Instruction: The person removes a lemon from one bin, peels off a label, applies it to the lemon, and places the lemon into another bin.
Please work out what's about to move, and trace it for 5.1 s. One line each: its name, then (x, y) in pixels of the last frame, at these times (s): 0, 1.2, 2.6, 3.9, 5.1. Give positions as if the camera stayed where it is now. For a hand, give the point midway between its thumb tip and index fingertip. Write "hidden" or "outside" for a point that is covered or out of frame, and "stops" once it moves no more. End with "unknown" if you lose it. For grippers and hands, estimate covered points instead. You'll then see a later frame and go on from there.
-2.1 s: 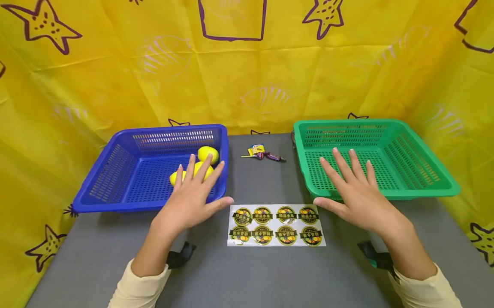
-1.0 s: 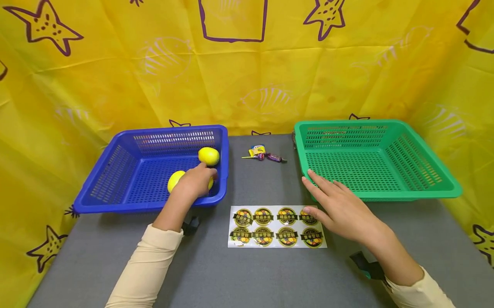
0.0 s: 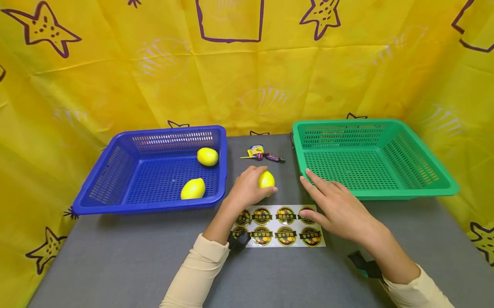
round black and gold sticker: (243, 218) (241, 218) (253, 201) (266, 175) (263, 179)
left hand: (270, 179) (244, 214) (254, 197) (263, 170) (258, 175)
right hand: (301, 197) (289, 229) (276, 194) (266, 178) (267, 175)

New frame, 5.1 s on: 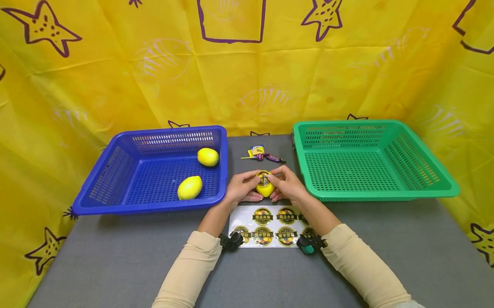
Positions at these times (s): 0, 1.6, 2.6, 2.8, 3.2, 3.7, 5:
yellow lemon: (265, 186) hidden (312, 154) stops
yellow lemon: (190, 188) (190, 188) (190, 188) (190, 188) (191, 185) (194, 181) (261, 177)
round black and gold sticker: (264, 180) hidden (308, 149) stops
left hand: (259, 175) (222, 171) (221, 172) (210, 170) (195, 182) (198, 179) (264, 176)

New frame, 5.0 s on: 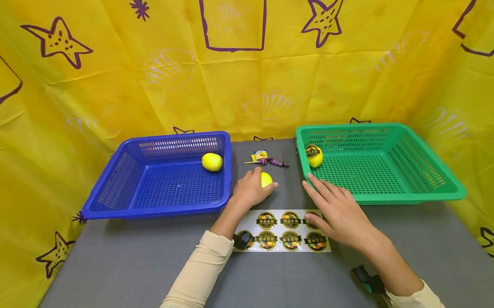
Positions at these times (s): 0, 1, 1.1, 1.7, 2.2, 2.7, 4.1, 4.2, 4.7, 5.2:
round black and gold sticker: (267, 221) (268, 221) (268, 220) (269, 221) (263, 204) (261, 200) (264, 179) (264, 177) (263, 181) (268, 185)
left hand: (267, 179) (265, 226) (265, 225) (265, 226) (263, 206) (255, 195) (258, 171) (258, 171) (256, 176) (257, 179)
right hand: (305, 201) (300, 233) (299, 233) (300, 233) (284, 214) (267, 181) (262, 184) (262, 179) (266, 180) (267, 177)

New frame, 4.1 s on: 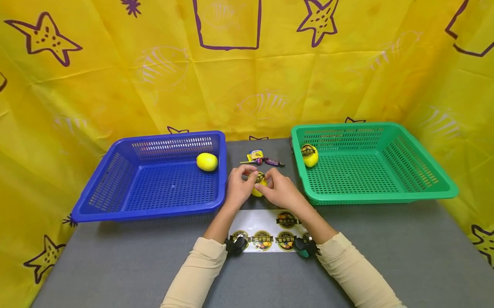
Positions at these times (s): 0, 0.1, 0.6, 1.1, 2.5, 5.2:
yellow lemon: (259, 186) (258, 185) (259, 187) (260, 186) (260, 185) (328, 155)
round black and gold sticker: (259, 179) (259, 177) (259, 181) (263, 185) (260, 184) (330, 150)
left hand: (253, 171) (253, 171) (251, 176) (253, 179) (252, 184) (205, 166)
right hand: (258, 184) (258, 179) (261, 180) (262, 177) (254, 184) (304, 181)

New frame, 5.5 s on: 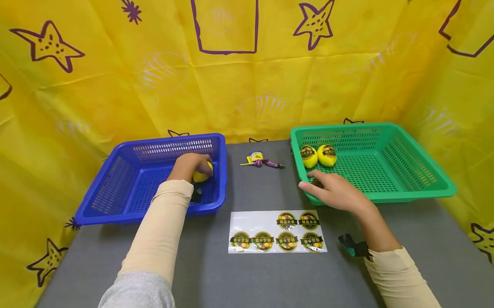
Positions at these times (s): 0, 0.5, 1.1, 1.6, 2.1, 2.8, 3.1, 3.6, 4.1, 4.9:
yellow lemon: (203, 171) (213, 146) (263, 179) (263, 182) (269, 182) (270, 182) (270, 182) (270, 182) (271, 183) (273, 186)
round black and gold sticker: (287, 222) (287, 222) (287, 222) (287, 222) (287, 222) (288, 220) (285, 214) (273, 177) stops
left hand: (208, 171) (219, 142) (264, 178) (265, 180) (265, 180) (284, 223) (283, 216) (269, 171) (266, 173) (269, 176)
right hand: (302, 183) (303, 181) (303, 182) (303, 180) (288, 217) (299, 241) (299, 241) (281, 219) (277, 195) (272, 173)

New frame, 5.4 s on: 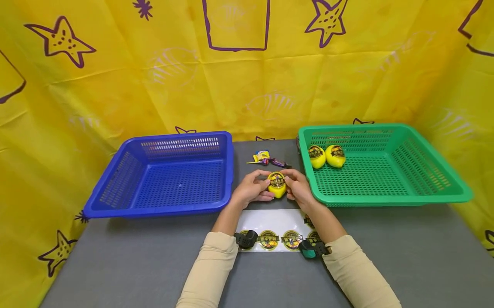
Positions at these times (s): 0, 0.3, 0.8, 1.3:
round black and gold sticker: (276, 181) (279, 180) (275, 191) hidden
right hand: (282, 174) (275, 174) (269, 187) unknown

